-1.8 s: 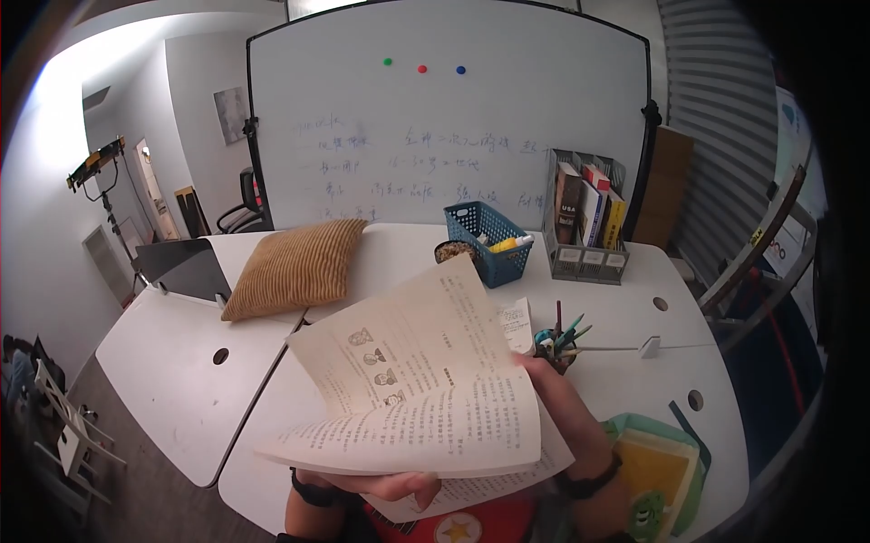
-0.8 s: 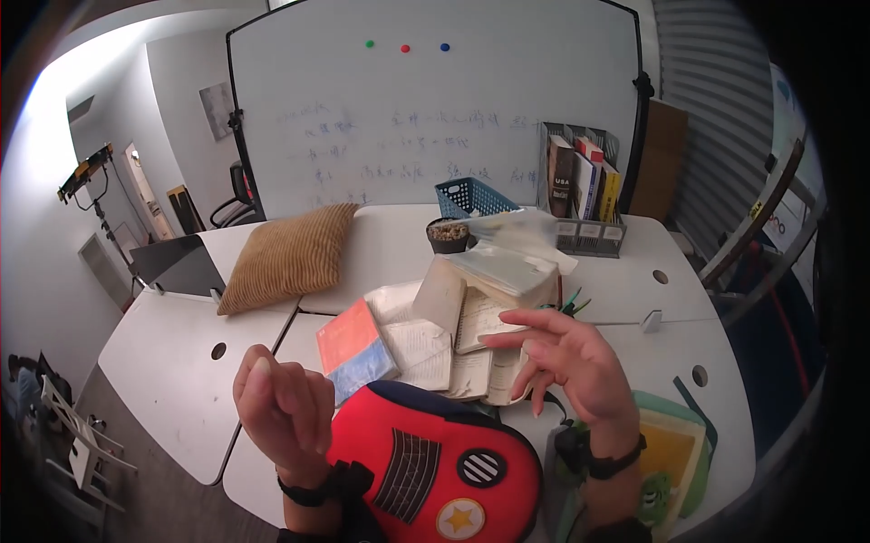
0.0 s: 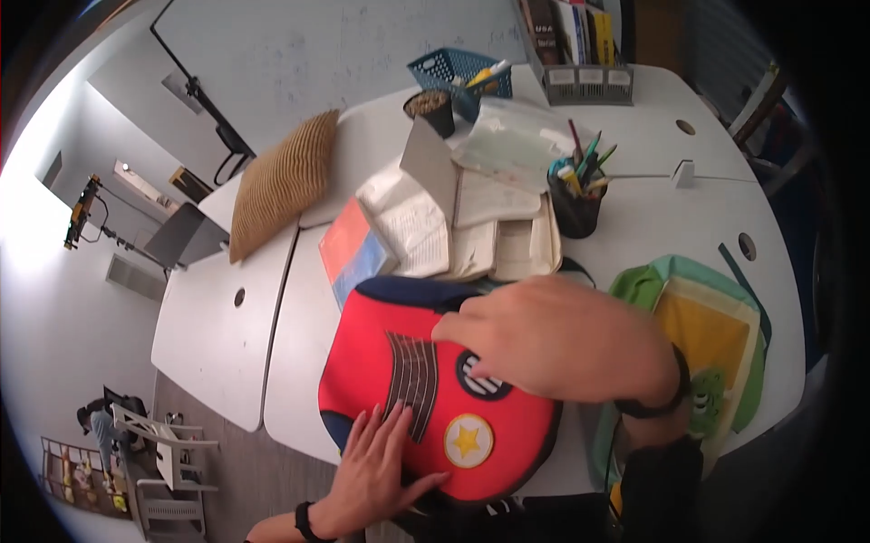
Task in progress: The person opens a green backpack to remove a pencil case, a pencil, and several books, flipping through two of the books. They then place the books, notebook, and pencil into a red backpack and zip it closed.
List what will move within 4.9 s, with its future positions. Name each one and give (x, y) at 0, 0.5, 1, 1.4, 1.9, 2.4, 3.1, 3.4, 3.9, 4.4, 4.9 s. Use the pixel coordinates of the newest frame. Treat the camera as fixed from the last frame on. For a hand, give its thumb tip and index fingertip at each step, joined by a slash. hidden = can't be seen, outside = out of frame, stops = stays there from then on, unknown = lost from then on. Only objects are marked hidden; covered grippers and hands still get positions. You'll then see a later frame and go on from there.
red backpack with star patch: (435, 387) (437, 390) (445, 394) (386, 381) (344, 396) (327, 395) (293, 415) (310, 417) (303, 420) (249, 427) (286, 444)
green pencil: hidden hidden hidden hidden hidden hidden hidden (416, 434) (398, 426) (375, 414) (402, 415)
left hand: (442, 483)/(407, 411) (457, 482)/(455, 460) (436, 447)/(456, 419) (221, 403)/(229, 385) (237, 408)/(241, 393) (240, 413)/(242, 397) (213, 431)/(221, 411) (181, 433)/(189, 412) (169, 430)/(173, 406) (99, 408)/(105, 376) (194, 391)/(203, 373)
right hand: (486, 367)/(458, 334) (492, 384)/(467, 342) (505, 372)/(494, 333) (471, 412)/(470, 380) (474, 400)/(453, 375) (398, 353)/(382, 340) (434, 410)/(421, 397) (455, 460)/(450, 438) (412, 412)/(429, 406) (417, 435)/(425, 432) (428, 422)/(442, 411)

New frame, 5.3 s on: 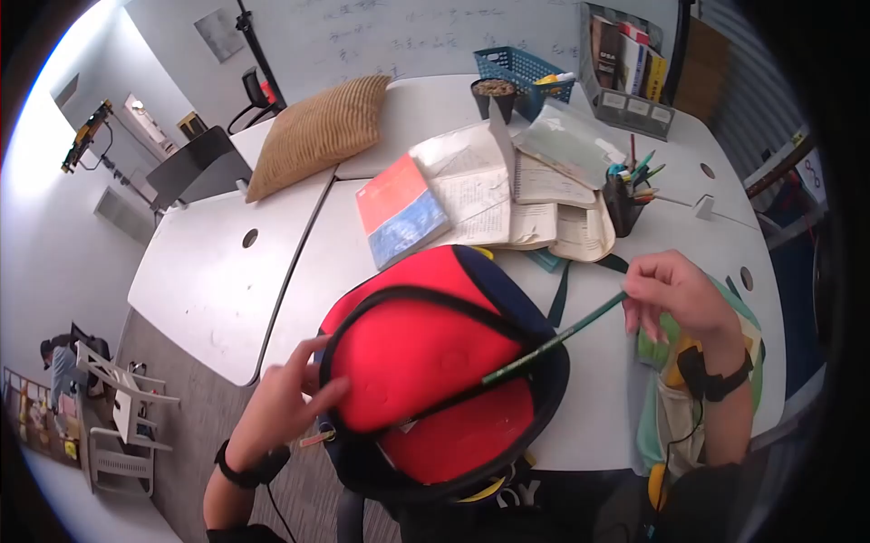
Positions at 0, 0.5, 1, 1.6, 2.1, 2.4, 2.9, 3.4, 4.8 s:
red backpack with star patch: (438, 367) (442, 369) (436, 354) (322, 287) (371, 323) (371, 324) (358, 319) (360, 323) (351, 332)
green pencil: (557, 338) (610, 343) stops
left hand: (347, 390)/(328, 344) (367, 520)/(414, 448) (348, 428)/(374, 423) (286, 395)/(275, 363) (350, 454)/(323, 388) (367, 449)/(345, 395) (352, 443)/(323, 397) (352, 492)/(344, 482) (346, 429)/(343, 397)
right hand: (628, 284)/(632, 307) (636, 308)/(636, 296) (617, 370)/(617, 351) (624, 355)/(623, 342) (562, 370)/(558, 351) (458, 425)/(444, 406) (392, 431)/(386, 416) (366, 445)/(359, 434) (377, 461)/(408, 442)

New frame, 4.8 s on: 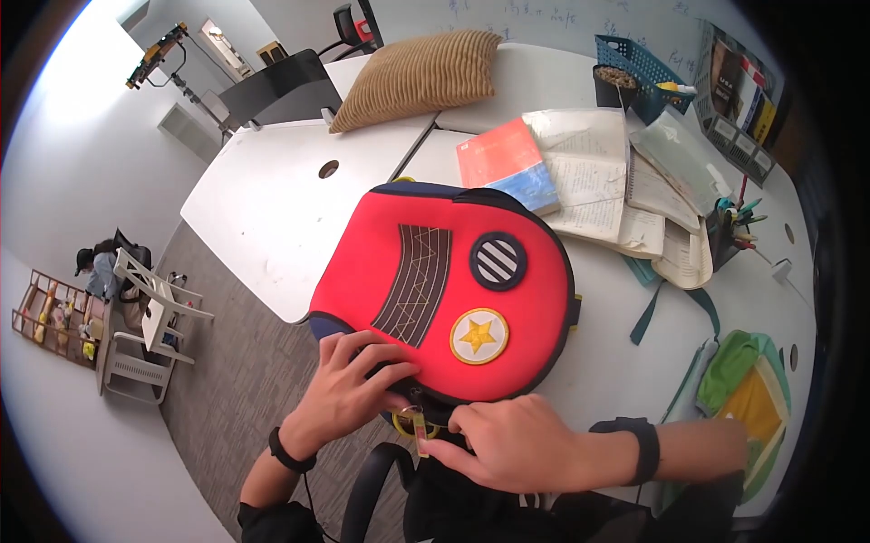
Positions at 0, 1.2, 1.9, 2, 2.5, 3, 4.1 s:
red backpack with star patch: (442, 299) (440, 295) (445, 313) (442, 315) (397, 297) (401, 315) (382, 341)
left hand: (405, 402)/(414, 368) (394, 425)/(404, 395) (391, 397)/(407, 381) (386, 388)/(398, 376) (321, 339)/(321, 336) (426, 420)/(436, 395) (391, 445)/(390, 408)
right hand: (436, 450)/(472, 434) (419, 437)/(434, 436) (410, 467)/(421, 455) (426, 476)/(433, 464) (532, 415)/(542, 410) (474, 492)/(482, 479) (484, 457)/(471, 444)

